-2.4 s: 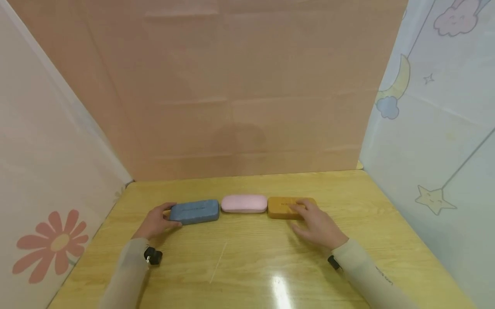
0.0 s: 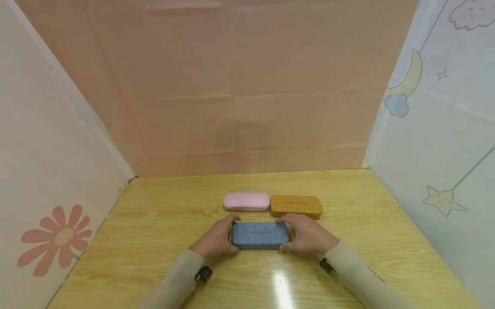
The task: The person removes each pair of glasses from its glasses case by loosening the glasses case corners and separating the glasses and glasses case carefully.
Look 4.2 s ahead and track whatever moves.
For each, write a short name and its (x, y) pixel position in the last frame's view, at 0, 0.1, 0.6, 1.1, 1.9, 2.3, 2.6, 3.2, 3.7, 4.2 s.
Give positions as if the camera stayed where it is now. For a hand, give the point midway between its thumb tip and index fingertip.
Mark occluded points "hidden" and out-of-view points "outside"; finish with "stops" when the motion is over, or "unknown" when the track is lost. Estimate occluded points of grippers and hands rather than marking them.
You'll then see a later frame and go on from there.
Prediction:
right hand: (282, 238) (282, 237) (282, 233) (281, 226) (290, 220) (282, 231) (267, 238) (262, 236) stops

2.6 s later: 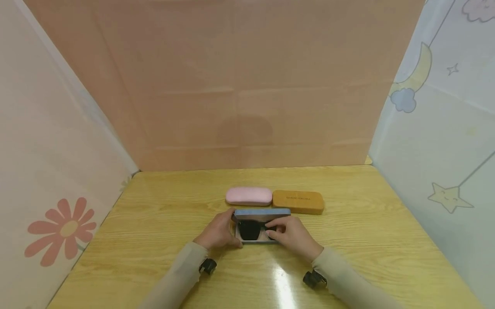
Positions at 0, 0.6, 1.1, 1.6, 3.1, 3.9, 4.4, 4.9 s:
black sunglasses: (262, 229) (262, 229) (262, 229) (262, 229) (281, 232) (313, 230) (320, 230) (321, 228)
right hand: (269, 234) (264, 231) (265, 230) (265, 231) (286, 233) (319, 233) (325, 231) (323, 224)

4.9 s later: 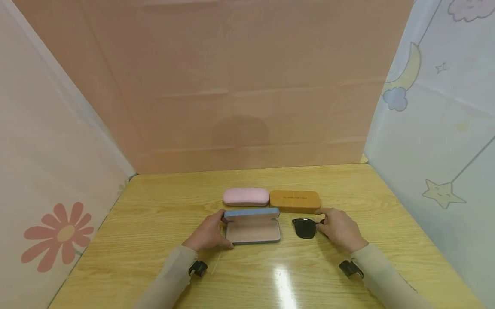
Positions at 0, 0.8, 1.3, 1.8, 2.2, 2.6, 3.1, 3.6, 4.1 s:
blue glasses case: (252, 226) (253, 226) (254, 227) (254, 228) (254, 228) (253, 228) (248, 228) (221, 224) (193, 207)
left hand: (236, 235) (235, 219) (235, 220) (235, 223) (233, 226) (236, 231) (234, 231) (206, 226) (176, 211)
right hand: (320, 222) (278, 211) (277, 214) (278, 219) (278, 225) (278, 231) (277, 231) (281, 228) (280, 222)

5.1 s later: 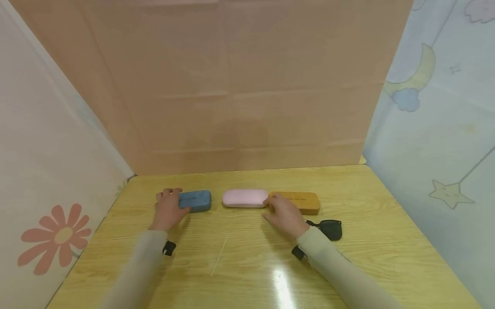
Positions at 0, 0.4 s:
left hand: (188, 201) (216, 219)
right hand: (267, 212) (258, 202)

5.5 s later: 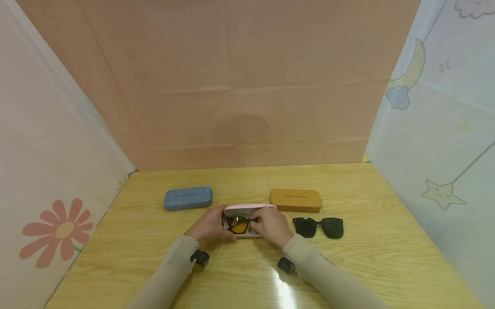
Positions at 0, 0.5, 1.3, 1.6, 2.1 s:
amber-lens glasses: (250, 223) (251, 222) (269, 238) (278, 250) (286, 254)
left hand: (238, 231) (239, 230) (237, 228) (234, 225) (231, 223)
right hand: (253, 224) (254, 223) (274, 237) (283, 249) (291, 254)

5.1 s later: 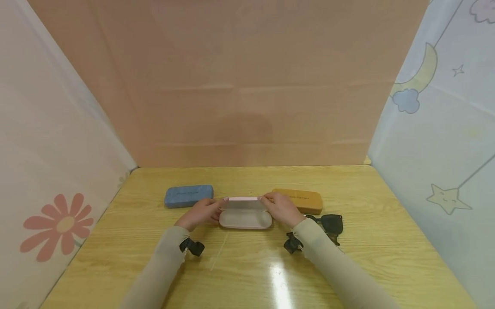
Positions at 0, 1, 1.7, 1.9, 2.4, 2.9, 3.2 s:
pink glasses case: (245, 213) (245, 214) (245, 214) (244, 214) (241, 210) (238, 200) (237, 196)
left hand: (229, 206) (227, 210) (227, 214) (227, 216) (229, 215) (228, 207) (227, 203)
right hand: (262, 201) (262, 206) (262, 213) (263, 219) (261, 216) (259, 204) (258, 199)

